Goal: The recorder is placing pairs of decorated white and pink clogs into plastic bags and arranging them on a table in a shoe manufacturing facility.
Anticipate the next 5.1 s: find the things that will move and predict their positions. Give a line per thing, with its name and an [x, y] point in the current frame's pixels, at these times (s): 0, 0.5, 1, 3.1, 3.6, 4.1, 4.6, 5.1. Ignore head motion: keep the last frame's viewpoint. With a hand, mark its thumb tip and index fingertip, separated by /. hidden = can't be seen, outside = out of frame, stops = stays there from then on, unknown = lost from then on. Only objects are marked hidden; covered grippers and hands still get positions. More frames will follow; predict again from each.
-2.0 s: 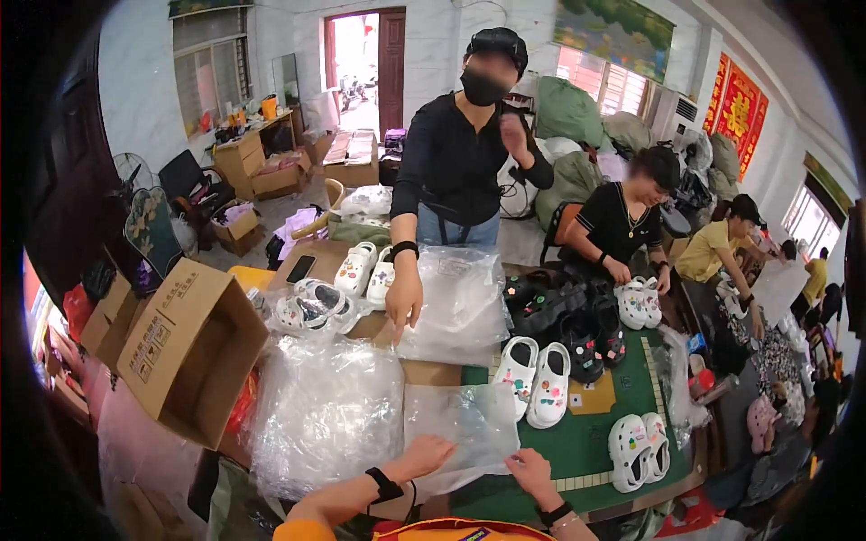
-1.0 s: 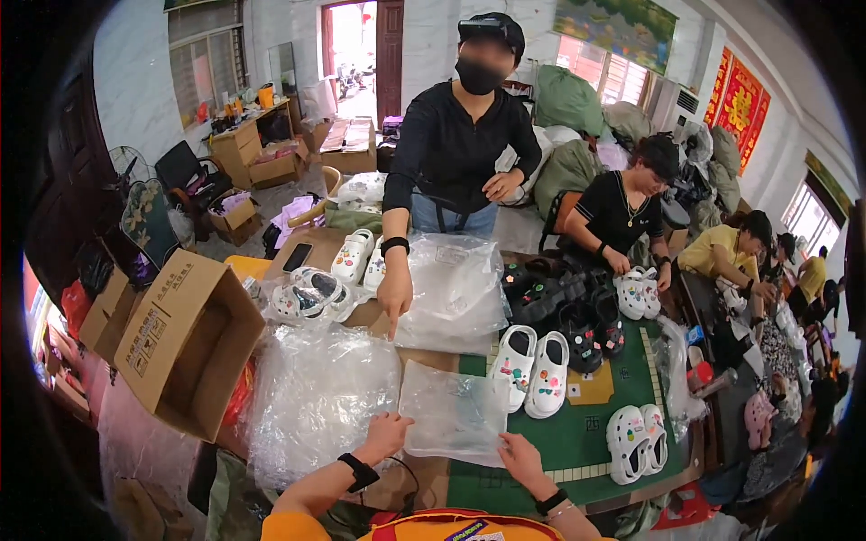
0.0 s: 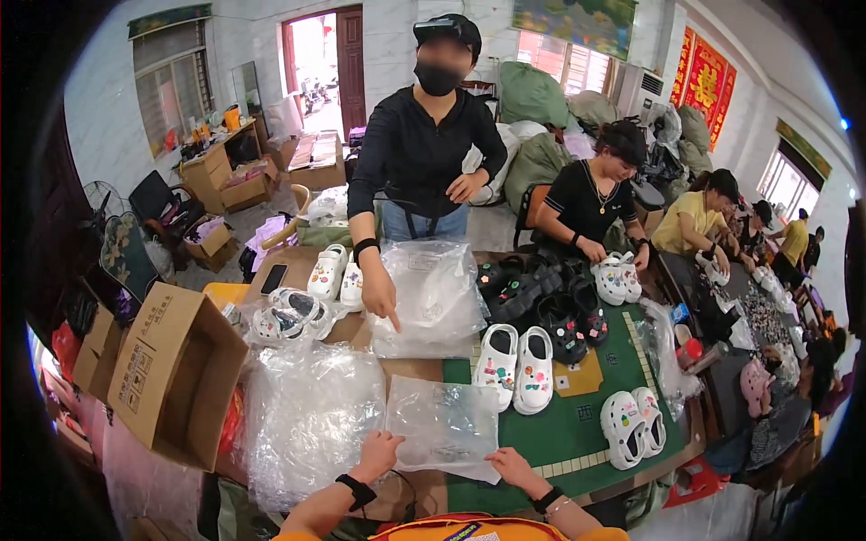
left hand: [392, 448]/[402, 441] [398, 460]/[408, 452] [401, 458]/[412, 448] [396, 461]/[410, 445] [391, 461]/[397, 454] stops
right hand: [493, 463]/[487, 459] [495, 466]/[492, 453] [498, 473]/[498, 458] [490, 470]/[495, 448] [485, 471]/[490, 451] [481, 470]/[489, 447] [483, 472]/[486, 454] [477, 479]/[482, 462]

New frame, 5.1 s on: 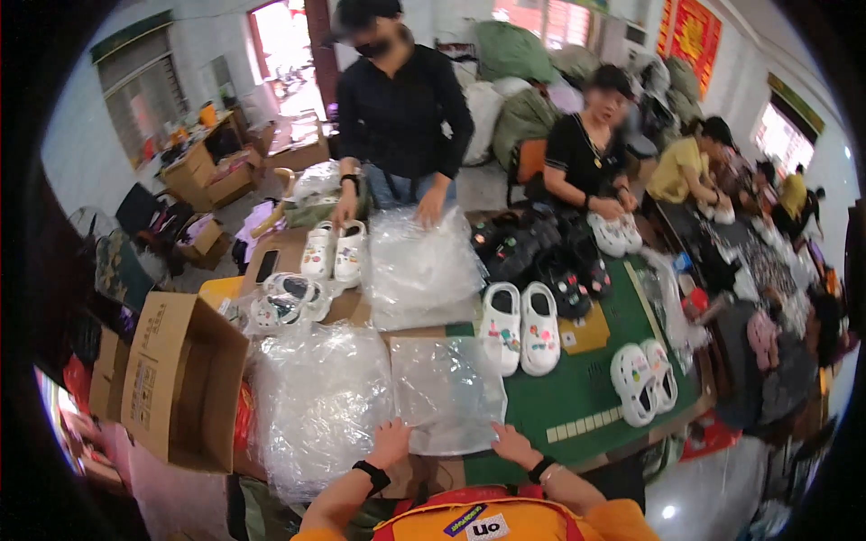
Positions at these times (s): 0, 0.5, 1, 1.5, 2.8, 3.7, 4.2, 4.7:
pair of white decorated clogs: [643, 381] [643, 381] [640, 380] [637, 379] [432, 371] [348, 407] [355, 405] [344, 397]
left hand: [404, 440]/[409, 430] [405, 440]/[409, 435] [403, 447]/[406, 440] [419, 455]/[424, 446] [425, 421]/[399, 383] [348, 441]/[343, 423] [366, 408]/[350, 410] [325, 411]/[329, 407]
right hand: [492, 444]/[495, 426] [590, 399]/[600, 390] [646, 396]/[661, 389] [645, 393]/[650, 389] [450, 397]/[457, 390] [457, 449]/[448, 439] [493, 462]/[485, 452] [492, 420]/[486, 407]

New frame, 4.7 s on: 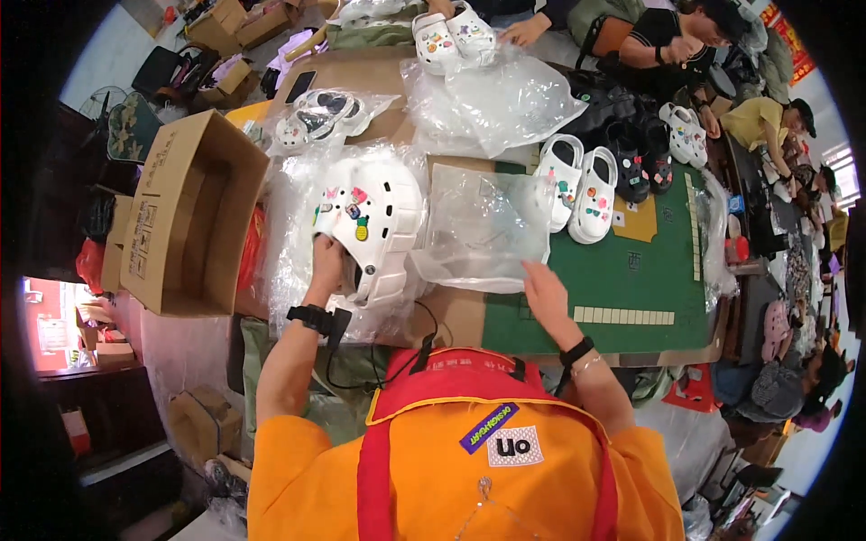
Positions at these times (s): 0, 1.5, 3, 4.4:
clear plastic bag: [487, 230] [497, 218] [484, 230] [497, 271]
pair of white decorated clogs: [368, 223] [448, 277] [464, 255] [489, 261]
left hand: [344, 239]/[349, 234] [430, 271]/[423, 281] [447, 254]/[450, 254] [470, 260]/[463, 262]
right hand: [528, 282]/[525, 265] [496, 296]/[477, 272] [511, 314]/[511, 298] [506, 367]/[504, 358]

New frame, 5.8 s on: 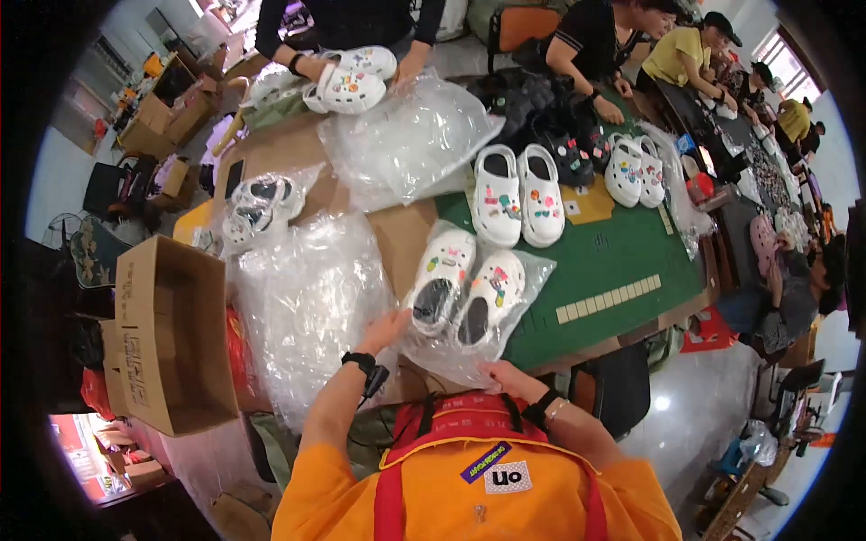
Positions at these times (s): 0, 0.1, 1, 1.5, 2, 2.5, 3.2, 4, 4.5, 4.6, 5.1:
clear plastic bag: [471, 300] [467, 300] [431, 303] [456, 305] [446, 309] [443, 309] [480, 342] [465, 333] [432, 326] [432, 325] [440, 302]
pair of white decorated clogs: [465, 288] [465, 288] [431, 304] [452, 307] [446, 312] [442, 314] [446, 323] [452, 335] [428, 321] [428, 320] [430, 302]
left hand: [409, 315]/[400, 316] [407, 323]/[400, 329] [341, 307]/[341, 282] [345, 308]/[345, 296] [325, 299]/[330, 301] [317, 298]/[320, 301] [502, 323]/[506, 304] [434, 322]/[429, 319] [325, 329]/[320, 328] [323, 329]/[318, 327] [312, 281]/[314, 284]
right hand: [479, 363]/[475, 369] [484, 358]/[477, 357] [521, 277]/[512, 284] [546, 277]/[532, 274] [537, 285]/[533, 284] [536, 279]/[529, 276] [508, 321]/[504, 315] [526, 308]/[521, 302] [538, 294]/[529, 294] [536, 295]/[528, 295] [514, 270]/[509, 271]

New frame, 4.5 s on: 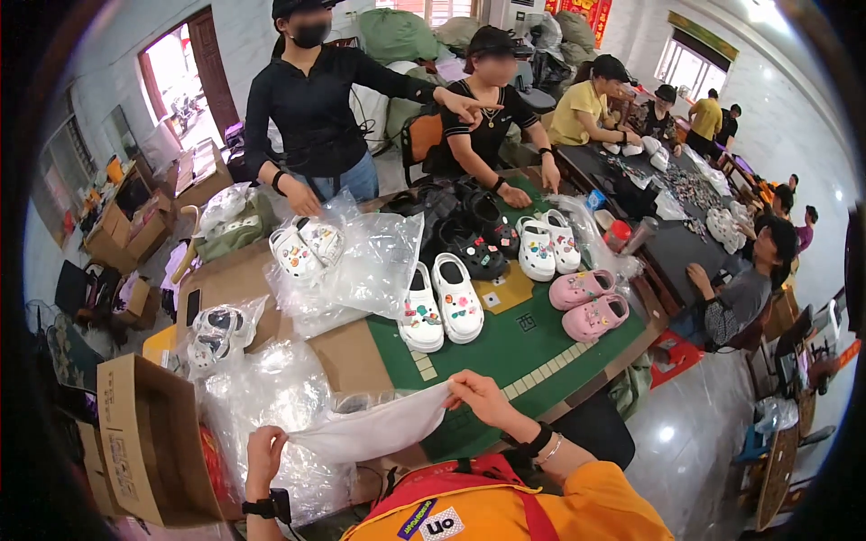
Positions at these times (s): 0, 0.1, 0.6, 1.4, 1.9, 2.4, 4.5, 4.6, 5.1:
clear plastic bag: [371, 426] [371, 425] [372, 405] [370, 406] [377, 412] [373, 409] [368, 406] stops
pair of white decorated clogs: [371, 423] [371, 422] [369, 407] [360, 393] [364, 403] stops
left hand: [285, 437]/[281, 436] [284, 437]/[279, 437] [267, 397]/[270, 399] [325, 454]/[329, 459] [337, 458]/[337, 458] [344, 431]/[327, 416] [343, 439]/[323, 415] [342, 438]/[320, 415] [344, 438]/[332, 421]
right hand: [454, 384]/[447, 386] [453, 385]/[447, 387] [425, 369]/[423, 371] [446, 420]/[448, 418] [433, 409]/[444, 407] [410, 423]/[418, 415] [400, 415]/[407, 402] [391, 420]/[401, 408] [385, 427]/[405, 404]

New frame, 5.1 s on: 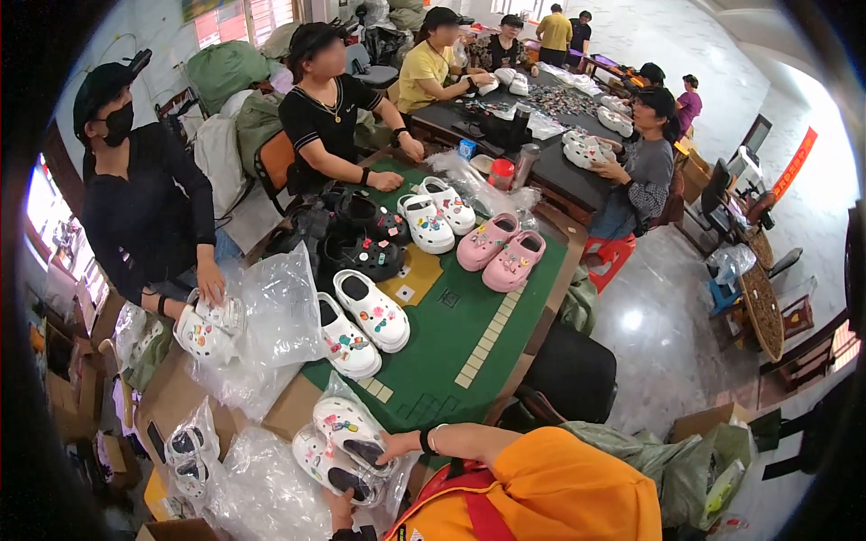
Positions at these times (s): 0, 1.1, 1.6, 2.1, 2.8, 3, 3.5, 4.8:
clear plastic bag: [346, 453] [337, 439] [324, 448] [296, 483] [173, 444] [164, 433] [163, 410] [171, 424]
pair of white decorated clogs: [341, 450] [319, 429] [316, 432] [292, 469] [170, 435] [163, 429] [165, 408] [170, 424]
left hand: [350, 491]/[331, 481] [325, 489]/[318, 473] [332, 493]/[332, 479] [316, 506]/[310, 488] [202, 463]/[193, 452] [182, 433]/[174, 431] [184, 408]/[161, 406] [272, 538]/[263, 538]
right hand: [376, 464]/[380, 431] [364, 409]/[351, 428] [364, 393]/[353, 403] [345, 426]/[331, 421] [245, 395]/[235, 411] [271, 416]/[267, 425] [351, 421]/[348, 427] [377, 489]/[370, 477]

